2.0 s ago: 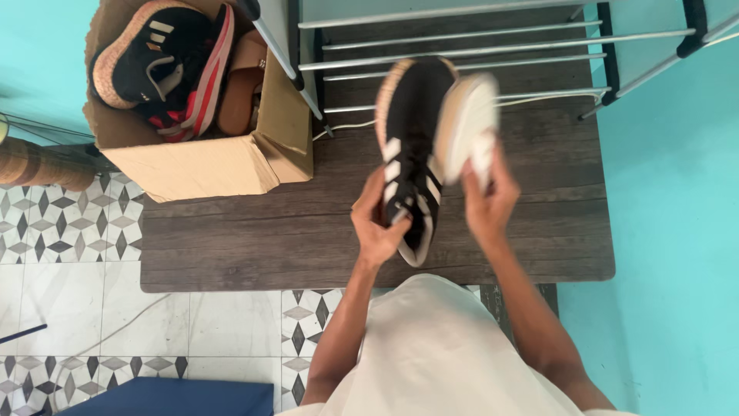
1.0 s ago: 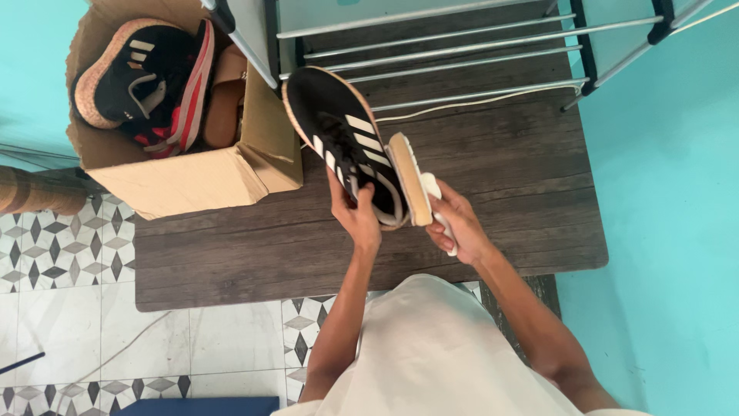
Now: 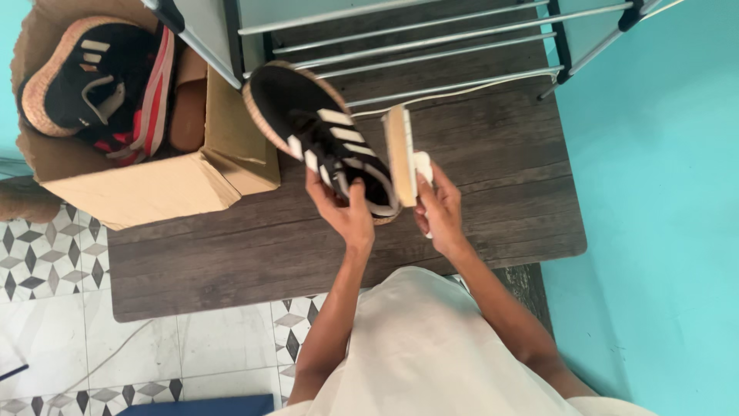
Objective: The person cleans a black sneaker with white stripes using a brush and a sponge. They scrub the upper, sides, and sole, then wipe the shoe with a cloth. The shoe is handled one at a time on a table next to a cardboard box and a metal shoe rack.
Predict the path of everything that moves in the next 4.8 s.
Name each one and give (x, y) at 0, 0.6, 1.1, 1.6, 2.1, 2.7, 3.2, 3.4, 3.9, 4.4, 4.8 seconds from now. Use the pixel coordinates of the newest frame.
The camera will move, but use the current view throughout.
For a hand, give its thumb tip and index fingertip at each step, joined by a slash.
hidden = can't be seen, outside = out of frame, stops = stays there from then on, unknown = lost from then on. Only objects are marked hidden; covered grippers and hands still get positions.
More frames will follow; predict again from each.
black sneaker with white stripes: (320, 139) (393, 145) (385, 158) (375, 147) (419, 113) outside outside outside outside outside outside
white sponge scrubber with handle: (406, 159) (432, 132) (430, 131) (438, 170) (437, 177) stops
left hand: (356, 181)/(314, 158) (399, 205)/(386, 155) (390, 211)/(370, 163) (379, 200)/(355, 155) (415, 189)/(384, 126) outside outside outside outside outside outside
right hand: (418, 178)/(413, 157) (440, 157)/(449, 129) (437, 152)/(450, 128) (433, 190)/(444, 173) (484, 148)/(494, 117) (448, 114)/(535, 19) outside outside outside outside outside

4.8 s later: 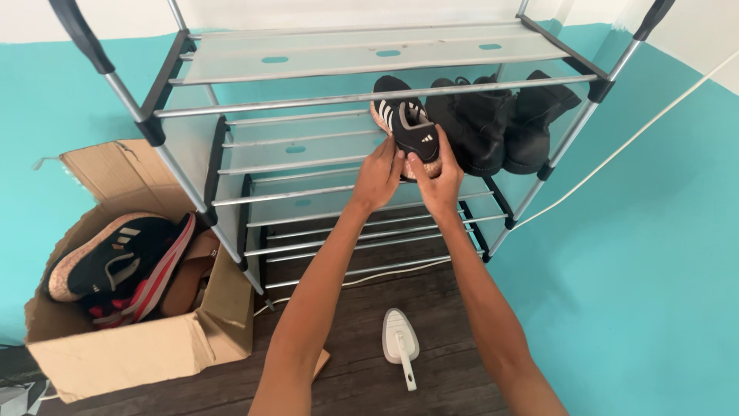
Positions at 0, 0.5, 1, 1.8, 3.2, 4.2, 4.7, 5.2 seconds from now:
black sneaker with white stripes: (406, 125) (407, 161) stops
black sneaker with white stripes: (112, 257) (112, 257) (112, 257) (116, 273) (85, 294) (246, 328) (319, 292) (342, 258)
wooden bristle brush: (321, 362) (321, 362) (321, 362) (321, 362) (321, 362) (360, 355) (378, 319) (403, 316)
left hand: (400, 152)/(394, 134) (390, 185)/(392, 174) (291, 278)/(293, 267) (126, 288)/(79, 282) (149, 368)/(109, 346) (287, 371)/(276, 350) (325, 350)/(307, 315) (361, 312)/(333, 290)
right hand: (410, 156)/(437, 126) (410, 174)/(439, 145) (323, 238)/(327, 226) (188, 327)/(200, 317) (210, 339)/(215, 308) (357, 371)/(361, 338) (385, 323)/(389, 296) (405, 330)/(422, 307)

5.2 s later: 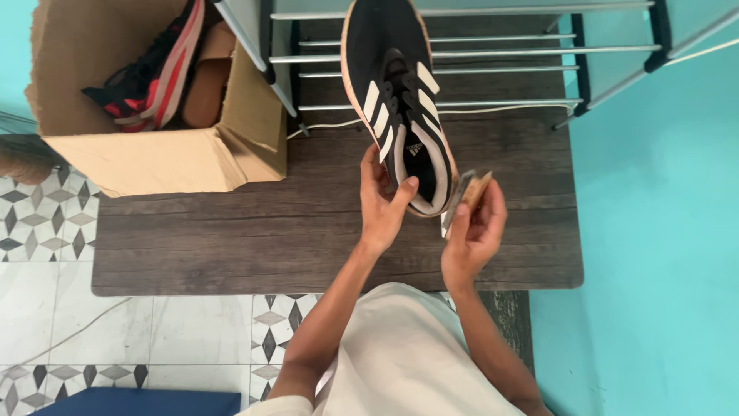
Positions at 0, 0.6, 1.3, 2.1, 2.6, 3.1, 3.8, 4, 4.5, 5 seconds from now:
black sneaker with white stripes: (397, 104) (371, 145) (343, 133) (341, 123) (323, 122) (308, 121) (312, 135) (315, 134) (311, 127) (336, 135)
wooden bristle brush: (468, 199) (487, 191) (463, 185) (449, 164) (444, 184) (431, 180) (436, 185) (434, 187) (429, 195) (454, 176)
left hand: (413, 181)/(379, 145) (436, 189)/(391, 165) (411, 190)/(350, 156) (398, 192)/(332, 157) (393, 186)/(321, 154) (379, 179)/(313, 154) (383, 182)/(320, 161) (382, 182)/(320, 158) (370, 183)/(319, 154) (385, 194)/(337, 159)
right hand: (463, 211)/(492, 187) (469, 209)/(509, 188) (451, 201)/(475, 175) (446, 184)/(457, 155) (430, 205)/(445, 178) (418, 207)/(431, 177) (422, 211)/(442, 179) (423, 213)/(439, 182) (431, 207)/(449, 177) (455, 186)/(476, 156)

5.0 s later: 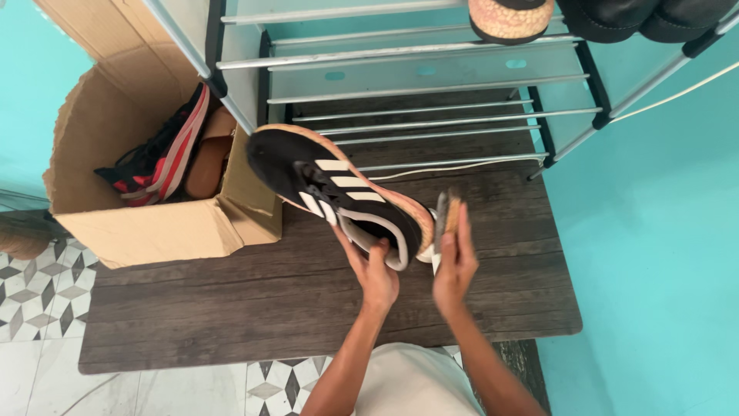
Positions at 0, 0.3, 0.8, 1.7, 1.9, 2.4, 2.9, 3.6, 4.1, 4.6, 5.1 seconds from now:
black sneaker with white stripes: (337, 194) (328, 191) (334, 174) (333, 166) (316, 137) (326, 147) (315, 163) (282, 162) (307, 138) (315, 140) (333, 136)
wooden bristle brush: (447, 225) (436, 243) (432, 251) (444, 212) (436, 204) (435, 206) (430, 203) (408, 199) (415, 216) (414, 224) (422, 216)
left hand: (384, 245)/(338, 216) (381, 239)/(332, 213) (386, 227)/(338, 201) (390, 211)/(332, 193) (384, 190)/(319, 177) (388, 202)/(325, 183) (383, 213)/(315, 192) (357, 201)/(290, 192) (372, 198)/(305, 177) (374, 203)/(312, 179) (379, 206)/(316, 170)
right hand: (448, 234)/(465, 207) (435, 256)/(451, 229) (434, 260)/(452, 234) (442, 223)/(459, 195) (431, 219)/(447, 189) (436, 215)/(454, 187) (426, 222)/(442, 194) (406, 213)/(413, 185) (412, 217)/(422, 195) (414, 225)/(423, 204) (422, 222)/(431, 200)

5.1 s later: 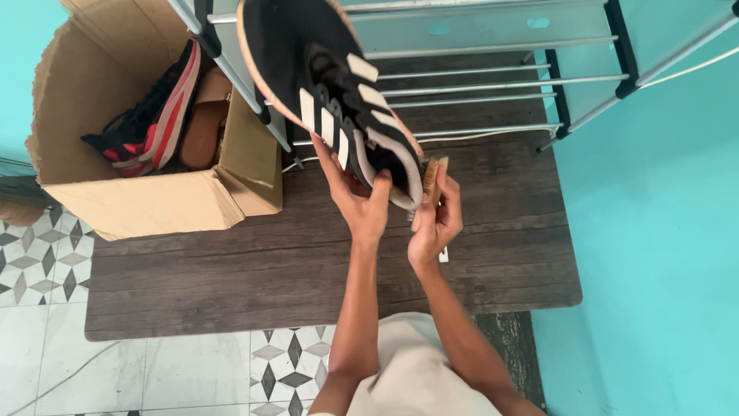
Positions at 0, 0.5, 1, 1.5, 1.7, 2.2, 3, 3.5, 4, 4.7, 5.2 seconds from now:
black sneaker with white stripes: (335, 98) (348, 115) (375, 129) (346, 101) (349, 100) (397, 111) (372, 98) (368, 102) (357, 110) (305, 113) (314, 112)
wooden bristle brush: (430, 187) (418, 197) (433, 179) (427, 148) (430, 154) (444, 160) (420, 174) (424, 178) (422, 166) (402, 189) (419, 203)
left hand: (384, 177)/(317, 137) (365, 187)/(316, 131) (376, 205)/(345, 141) (368, 172)/(319, 110) (367, 166)/(323, 106) (385, 184)/(353, 116) (371, 170)/(327, 109) (372, 177)/(329, 118) (367, 182)/(319, 115) (335, 190)/(304, 136) (336, 188)/(320, 144)
right hand: (430, 193)/(440, 171) (416, 206)/(420, 182) (428, 189)/(434, 163) (435, 160)/(431, 134) (437, 163)/(435, 135) (440, 169)/(449, 148) (422, 185)/(428, 161) (423, 187)/(430, 165) (419, 182)/(425, 158) (405, 195)/(405, 171) (423, 207)/(426, 180)

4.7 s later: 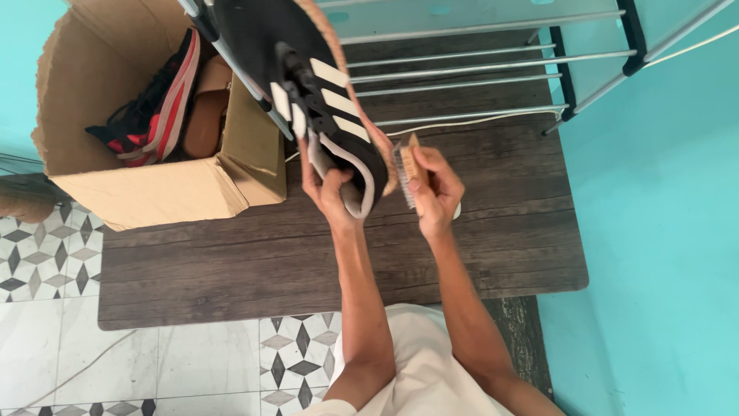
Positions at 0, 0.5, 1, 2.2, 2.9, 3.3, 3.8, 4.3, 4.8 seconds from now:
black sneaker with white stripes: (312, 98) (320, 97) (344, 94) (380, 73) (386, 88) (411, 103) (429, 108) (428, 113) (400, 121)
wooden bristle brush: (409, 173) (426, 188) (435, 189) (437, 140) (436, 151) (452, 139) (469, 137) (472, 133) (444, 145)
left hand: (342, 176)/(311, 122) (343, 174)/(327, 130) (355, 177)/(339, 123) (375, 157)/(347, 93) (385, 164)/(357, 104) (390, 178)/(371, 112) (398, 183)/(382, 111) (399, 186)/(382, 110) (370, 192)/(367, 128)
right hand: (412, 180)/(413, 156) (430, 192)/(434, 164) (441, 195)/(442, 169) (434, 144)/(436, 117) (440, 152)/(445, 125) (456, 144)/(462, 117) (475, 139)/(481, 115) (478, 137)/(480, 113) (446, 151)/(450, 125)

